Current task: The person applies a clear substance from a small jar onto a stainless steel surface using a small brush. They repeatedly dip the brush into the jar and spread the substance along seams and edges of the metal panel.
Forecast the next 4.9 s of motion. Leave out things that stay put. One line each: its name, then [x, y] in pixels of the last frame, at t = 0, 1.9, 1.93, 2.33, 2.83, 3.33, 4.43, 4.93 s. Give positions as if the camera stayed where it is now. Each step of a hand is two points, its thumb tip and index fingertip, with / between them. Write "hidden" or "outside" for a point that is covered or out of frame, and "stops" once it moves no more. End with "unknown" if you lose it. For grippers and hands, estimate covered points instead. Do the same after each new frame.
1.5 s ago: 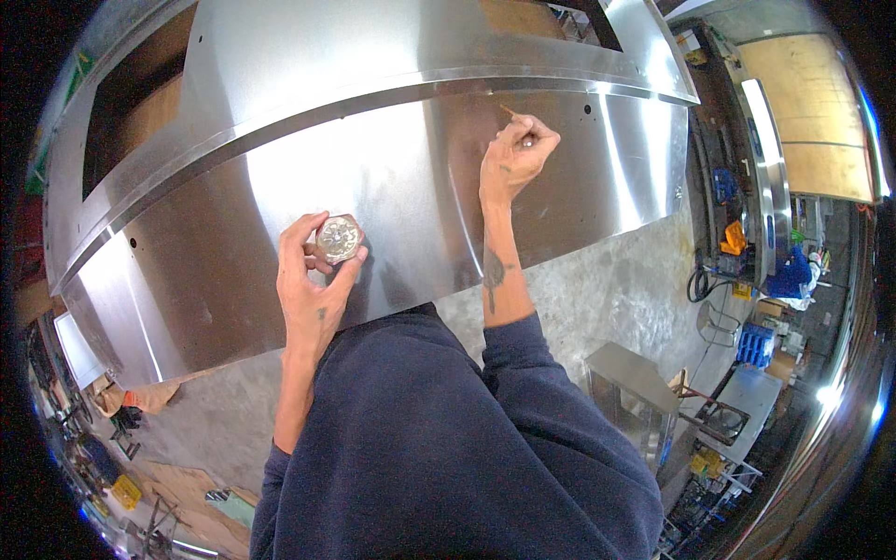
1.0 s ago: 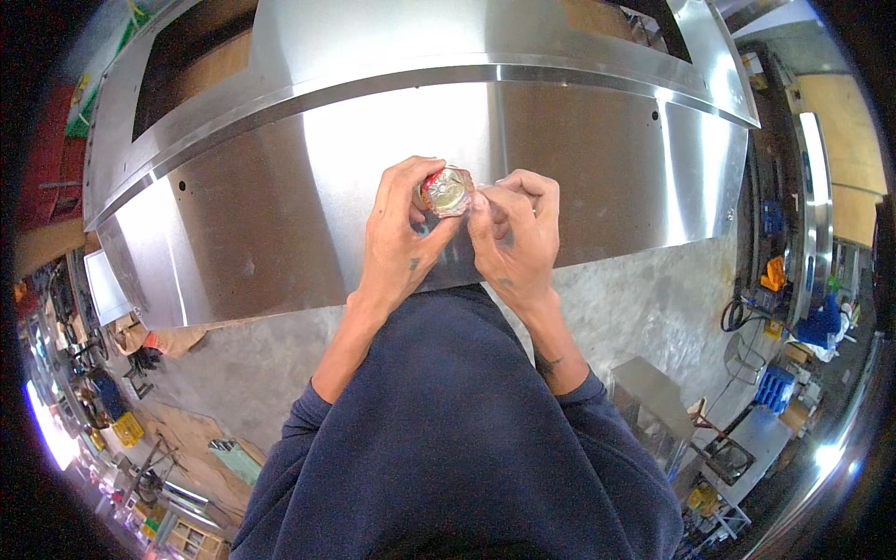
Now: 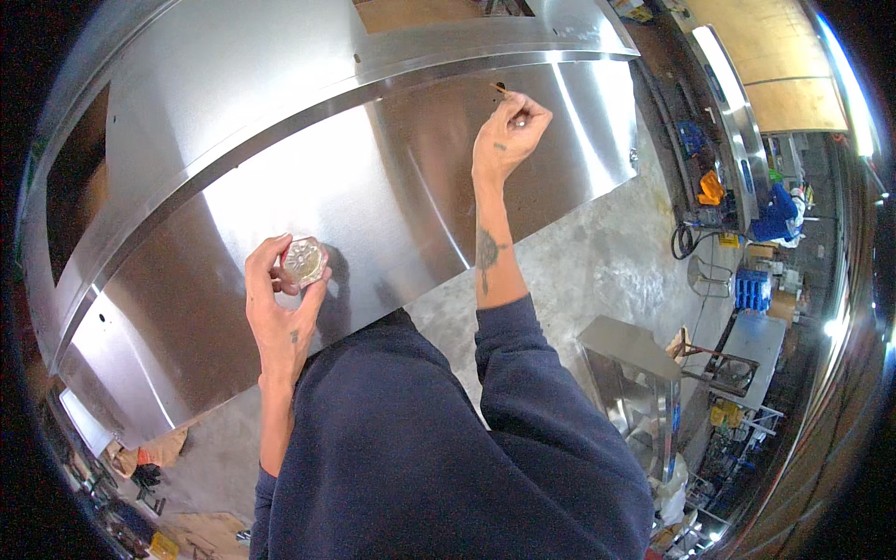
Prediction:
small jar with red label: [304, 260] [306, 270] [307, 270] [303, 265] [302, 266] [303, 270] [322, 277] [348, 304]
thin small brush: [501, 91] [503, 78] [503, 78] [502, 74] [501, 74] [502, 74] [438, 147] [371, 301]
left hand: [322, 276]/[287, 238] [326, 286]/[290, 249] [326, 286]/[290, 249] [321, 281]/[286, 244] [321, 282]/[284, 246] [322, 285]/[286, 249] [345, 290]/[304, 258] [365, 315]/[328, 286]
right hand: [512, 96]/[514, 102] [518, 79]/[519, 86] [519, 80]/[520, 86] [517, 76]/[517, 84] [514, 75]/[515, 83] [515, 76]/[515, 84] [460, 149]/[459, 152] [382, 310]/[382, 296]

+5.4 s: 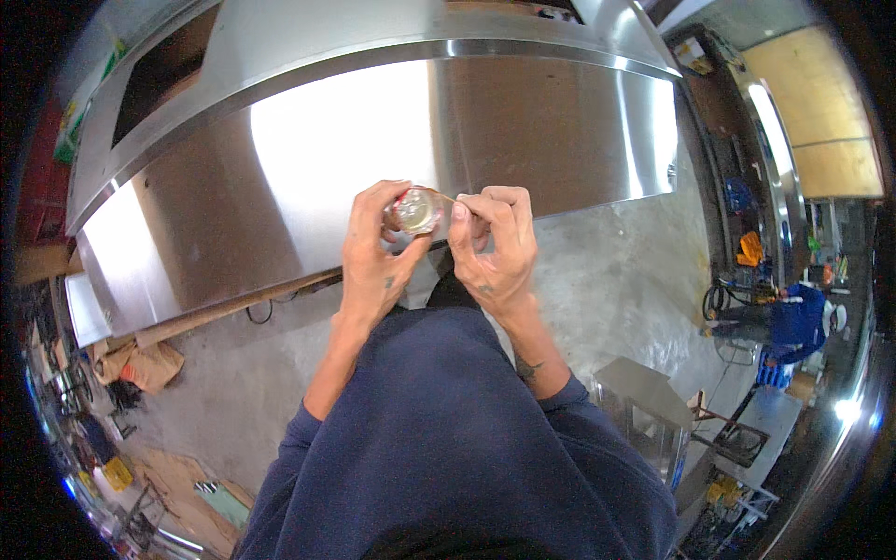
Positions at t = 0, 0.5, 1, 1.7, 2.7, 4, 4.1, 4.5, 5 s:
small jar with red label: [416, 211] [467, 164] [459, 164] [461, 164] [461, 165] [498, 147] [503, 147] [509, 148] [501, 157]
thin small brush: [447, 197] [554, 80] [520, 67] [521, 67] [519, 66] [520, 135] [525, 133] [589, 98] [606, 72]
left hand: [428, 230]/[407, 184] [485, 182]/[453, 146] [479, 178]/[442, 146] [483, 177]/[445, 147] [482, 178]/[444, 148] [510, 168]/[492, 125] [515, 167]/[497, 124] [522, 165]/[498, 125] [515, 175]/[489, 137]
right hand: [454, 208]/[463, 197] [561, 89]/[566, 90] [520, 70]/[527, 72] [521, 71]/[526, 73] [520, 71]/[524, 72] [520, 145]/[526, 136] [526, 143]/[532, 135] [603, 107]/[608, 108] [616, 76]/[617, 80]

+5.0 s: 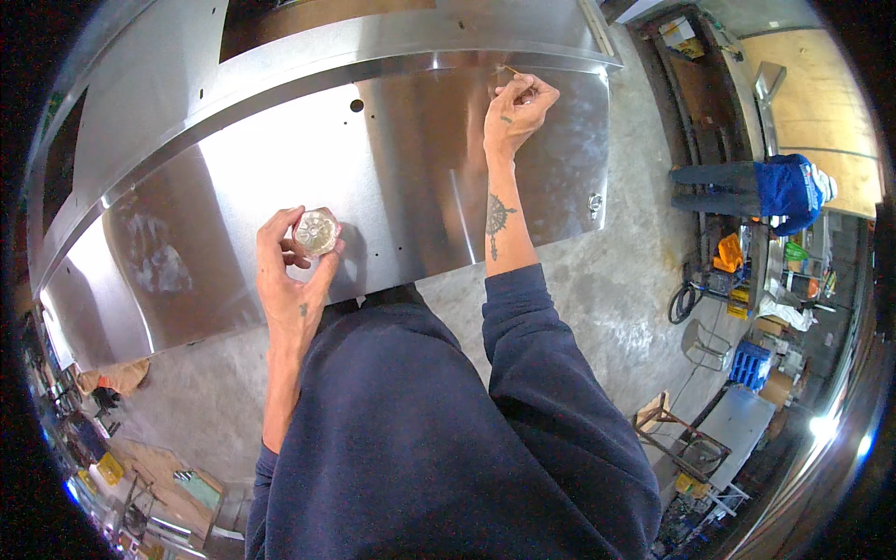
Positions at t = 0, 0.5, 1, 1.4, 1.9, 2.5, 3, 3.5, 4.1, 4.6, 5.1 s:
thin small brush: [510, 70] [509, 70] [509, 69] [508, 69] [508, 70] [509, 72] [507, 72] [508, 75] [345, 217] [376, 191] [510, 71]
right hand: [524, 75]/[527, 80] [519, 76]/[524, 80] [520, 75]/[523, 77] [519, 75]/[523, 79] [517, 76]/[522, 79] [518, 77]/[523, 79] [519, 77]/[523, 79] [521, 83]/[525, 87] [354, 226]/[356, 212] [396, 194]/[404, 185] [525, 77]/[528, 81]

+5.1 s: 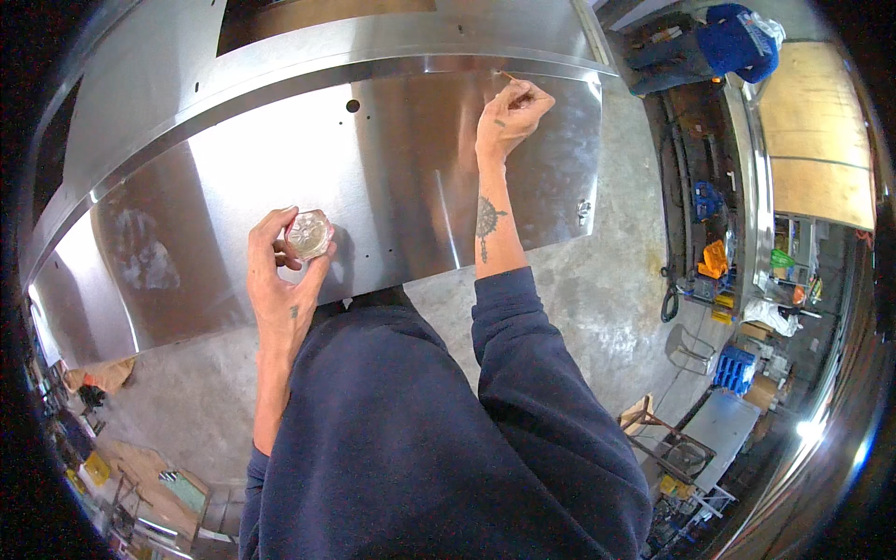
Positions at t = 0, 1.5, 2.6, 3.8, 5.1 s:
thin small brush: [505, 76] [505, 76] [340, 222] [595, 87] [594, 85]
left hand: [327, 250]/[292, 210] [331, 247]/[295, 207] [340, 246]/[309, 204] stops
right hand: [519, 82]/[522, 86] [514, 82]/[518, 87] [343, 235]/[344, 221] [607, 92]/[603, 99] [607, 89]/[602, 96]

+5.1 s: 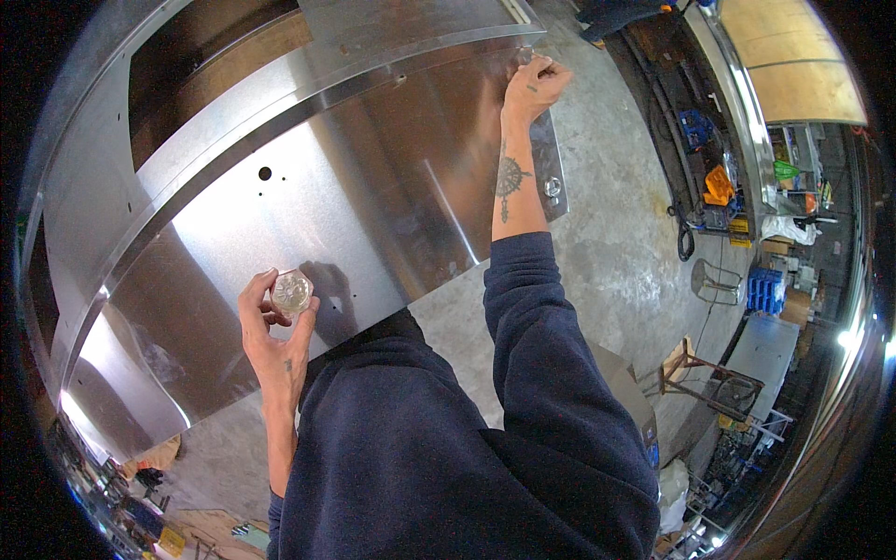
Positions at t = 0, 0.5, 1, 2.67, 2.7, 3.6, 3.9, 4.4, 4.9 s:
small jar with red label: [291, 293] [290, 292] [292, 293] [295, 299] [295, 299] [295, 313] [328, 337] [418, 287] [507, 147]
thin small brush: [533, 55] [534, 52] [534, 53] [535, 57] [535, 57] [435, 204] [403, 296] [447, 285] [582, 107]
left hand: [312, 305]/[274, 273] [313, 305]/[275, 274] [312, 306]/[274, 275] [315, 311]/[277, 280] [315, 311]/[276, 280] [318, 322]/[278, 295] [352, 346]/[310, 318] [434, 299]/[410, 263] [525, 169]/[493, 127]
right hand: [548, 54]/[545, 63] [547, 56]/[544, 64] [548, 56]/[546, 64] [548, 59]/[546, 67] [547, 59]/[545, 67] [456, 204]/[453, 210] [432, 298]/[433, 290] [453, 300]/[460, 283] [598, 120]/[600, 113]

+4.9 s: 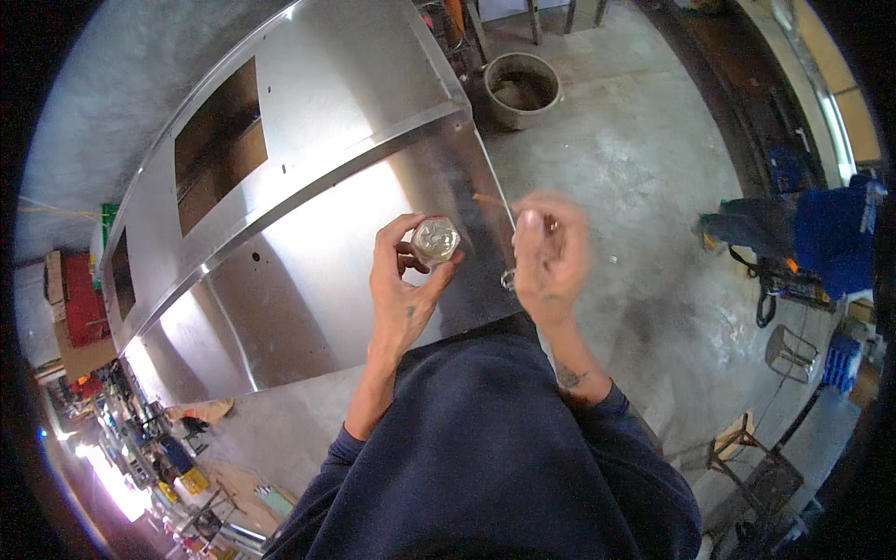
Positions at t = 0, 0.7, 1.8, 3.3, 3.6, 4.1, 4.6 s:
small jar with red label: [435, 241] [432, 224] [438, 225] [459, 221] [458, 225] [435, 246] [335, 360]
thin small brush: [493, 200] [454, 112] [451, 111] [445, 116] [443, 116] [477, 120] [457, 249]
left hand: [456, 262]/[419, 221] [455, 246]/[413, 202] [462, 247]/[419, 201] [480, 250]/[448, 193] [478, 253]/[448, 196] [459, 268]/[414, 224] [356, 365]/[316, 349]
right hand: [516, 214]/[522, 204] [473, 111]/[468, 116] [468, 110]/[463, 114] [462, 115]/[456, 118] [462, 115]/[456, 118] [499, 124]/[495, 127] [462, 230]/[455, 232]

